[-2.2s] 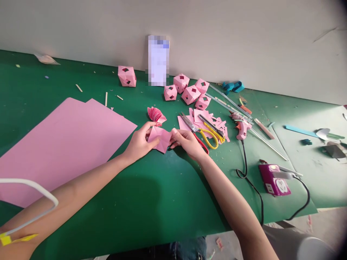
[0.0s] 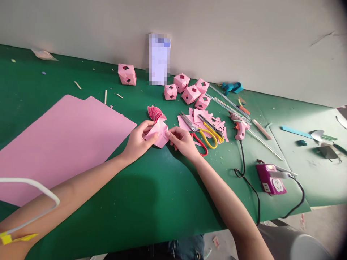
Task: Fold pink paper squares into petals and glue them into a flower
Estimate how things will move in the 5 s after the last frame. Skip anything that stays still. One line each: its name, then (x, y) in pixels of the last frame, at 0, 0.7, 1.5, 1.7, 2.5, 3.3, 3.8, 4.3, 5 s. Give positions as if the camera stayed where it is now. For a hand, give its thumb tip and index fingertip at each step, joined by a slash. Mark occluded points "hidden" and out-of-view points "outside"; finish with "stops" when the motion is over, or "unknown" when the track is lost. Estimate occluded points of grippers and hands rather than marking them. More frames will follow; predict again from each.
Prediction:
right hand: (162, 132)/(167, 136) (163, 130)/(167, 136) (161, 132)/(164, 136) (163, 131)/(165, 135) (161, 130)/(163, 134) (158, 134)/(164, 139) (158, 135)/(164, 142) (158, 133)/(165, 140) (170, 131)/(166, 125)

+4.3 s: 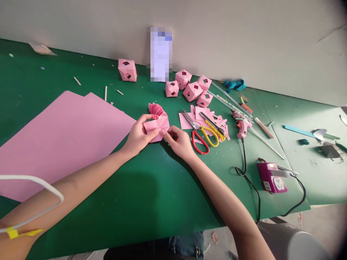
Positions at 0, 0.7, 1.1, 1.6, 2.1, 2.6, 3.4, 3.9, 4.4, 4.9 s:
left hand: (161, 130)/(156, 118) (161, 132)/(156, 122) (160, 133)/(157, 122) (163, 134)/(159, 124) (164, 135)/(160, 125) (163, 136)/(159, 124) (162, 136)/(159, 125) (161, 135)/(158, 121) (161, 135)/(157, 121) (163, 130)/(152, 113)
right hand: (159, 130)/(166, 138) (172, 128)/(167, 122) (167, 134)/(162, 133) (164, 135)/(168, 135) (163, 134)/(168, 134) (164, 132)/(169, 133) (164, 131)/(167, 134) (161, 133)/(166, 141) (160, 137)/(169, 144) (165, 132)/(166, 141)

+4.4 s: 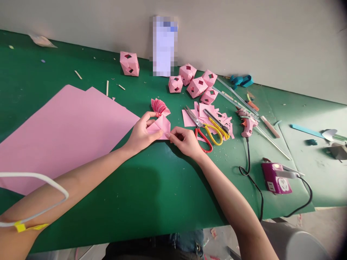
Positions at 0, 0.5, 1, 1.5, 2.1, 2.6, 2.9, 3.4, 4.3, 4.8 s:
small pink folded paper square: (160, 128) (163, 121) (165, 122) (167, 123) (164, 126) (164, 127) (165, 128) (165, 127) (163, 130) (164, 131)
left hand: (163, 132)/(159, 117) (166, 127)/(155, 109) (167, 131)/(159, 114) (168, 128)/(158, 115) (165, 133)/(159, 117) (166, 135)/(162, 118) (167, 136)/(164, 121) (167, 135)/(163, 120) (167, 136)/(165, 119) (167, 137)/(167, 121)
right hand: (163, 134)/(171, 142) (168, 129)/(169, 138) (169, 126)/(172, 135) (165, 127)/(168, 136) (177, 124)/(177, 125) (169, 133)/(174, 130) (169, 131)/(170, 136) (168, 129)/(172, 136) (168, 127)/(171, 133) (169, 125)/(172, 134)

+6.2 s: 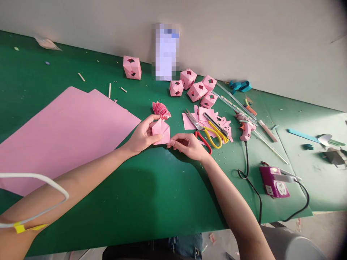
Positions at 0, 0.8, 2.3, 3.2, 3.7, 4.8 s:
small pink folded paper square: (162, 132) (167, 134) (167, 133) (165, 139) (166, 137) (167, 136)
left hand: (164, 137)/(162, 119) (168, 139)/(166, 123) (169, 136)/(162, 121) (167, 141)/(167, 126) (168, 139)/(167, 125) (170, 136)/(164, 124)
right hand: (169, 142)/(168, 147) (175, 129)/(176, 128) (169, 131)/(172, 137) (173, 133)/(173, 138) (172, 129)/(172, 133) (169, 130)/(175, 137)

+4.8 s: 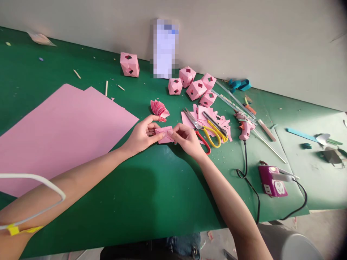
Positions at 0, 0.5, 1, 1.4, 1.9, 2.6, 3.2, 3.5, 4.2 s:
small pink folded paper square: (165, 135) (165, 136) (164, 136) (165, 135) (164, 137) (162, 136) (164, 133) (162, 131) (179, 103)
left hand: (168, 136)/(162, 123) (168, 137)/(164, 124) (168, 136)/(163, 123) (168, 135)/(163, 124) (166, 138)/(163, 123) (166, 135)/(162, 121) (168, 137)/(164, 122) (166, 135)/(162, 120) (188, 105)/(171, 89)
right hand: (167, 130)/(173, 137) (173, 123)/(174, 135) (166, 132)/(168, 136) (166, 131)/(173, 138) (173, 124)/(173, 136) (168, 129)/(173, 140) (169, 130)/(175, 140) (169, 132)/(173, 142) (187, 104)/(185, 118)

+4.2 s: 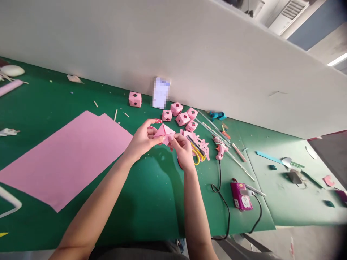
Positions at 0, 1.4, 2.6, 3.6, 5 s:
small pink folded paper square: (164, 134) (163, 133) (163, 129) (156, 126) (159, 133)
left hand: (169, 136)/(161, 123) (164, 135)/(158, 116) (167, 130)/(155, 113) (160, 125)/(145, 111) (163, 131)/(154, 115)
right hand: (168, 136)/(169, 143) (163, 134)/(167, 142) (165, 128)/(169, 140) (160, 130)/(161, 139) (167, 125)/(169, 136)

